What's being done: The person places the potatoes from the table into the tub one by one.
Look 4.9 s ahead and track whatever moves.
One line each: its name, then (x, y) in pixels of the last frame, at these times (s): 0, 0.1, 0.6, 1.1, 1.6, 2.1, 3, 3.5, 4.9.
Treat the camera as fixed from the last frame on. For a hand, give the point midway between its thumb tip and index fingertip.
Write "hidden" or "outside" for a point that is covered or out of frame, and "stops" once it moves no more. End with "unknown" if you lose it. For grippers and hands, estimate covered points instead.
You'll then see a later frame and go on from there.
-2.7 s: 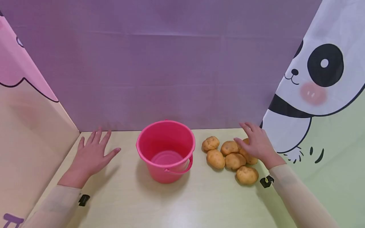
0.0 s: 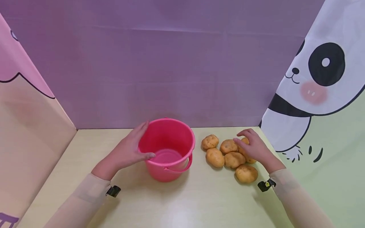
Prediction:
large oval yellow potato: (246, 174) (246, 174) (246, 174) (246, 174) (246, 174) (245, 173) (243, 168) (237, 161) (210, 139)
right hand: (229, 138) (229, 139) (228, 146) (230, 158) (234, 167) (232, 171) (230, 168) (224, 160) (198, 141)

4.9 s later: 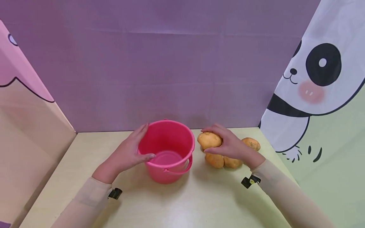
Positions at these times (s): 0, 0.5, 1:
large oval yellow potato: (209, 140) (200, 134) (188, 131)
right hand: (197, 142) (188, 137) (176, 133)

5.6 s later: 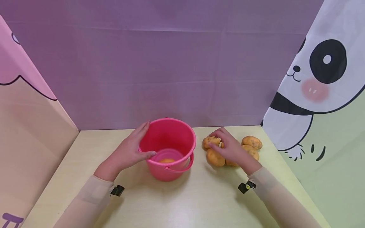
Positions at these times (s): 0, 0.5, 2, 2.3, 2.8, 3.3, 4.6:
smooth golden potato: (216, 158) (214, 157) (214, 153) (214, 150) (211, 143) (209, 136) (190, 127)
right hand: (203, 141) (203, 149) (203, 151) (202, 148) (200, 142) (198, 135) (180, 128)

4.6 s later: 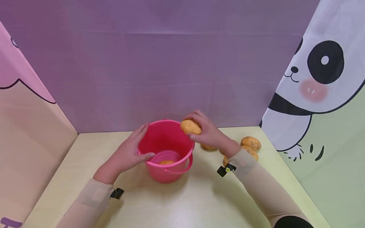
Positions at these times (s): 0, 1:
smooth golden potato: (190, 127) (170, 129)
right hand: (180, 128) (161, 131)

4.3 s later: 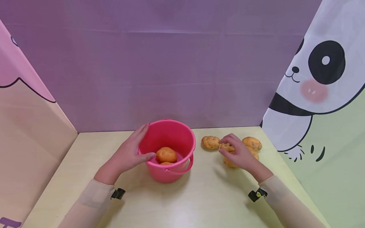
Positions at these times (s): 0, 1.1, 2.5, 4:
right hand: (213, 146) (223, 155) (218, 162) (214, 156)

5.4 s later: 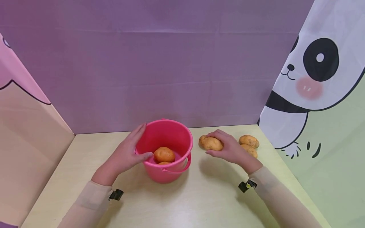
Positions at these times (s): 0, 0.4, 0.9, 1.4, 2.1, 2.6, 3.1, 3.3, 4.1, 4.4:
speckled yellow-brown potato: (213, 144) (209, 141) (203, 135) (195, 132) (181, 130) (174, 127) (169, 126) (167, 126) (162, 128) (162, 129)
right hand: (200, 145) (197, 142) (190, 137) (182, 135) (169, 132) (163, 131) (159, 129) (157, 129) (153, 130) (153, 131)

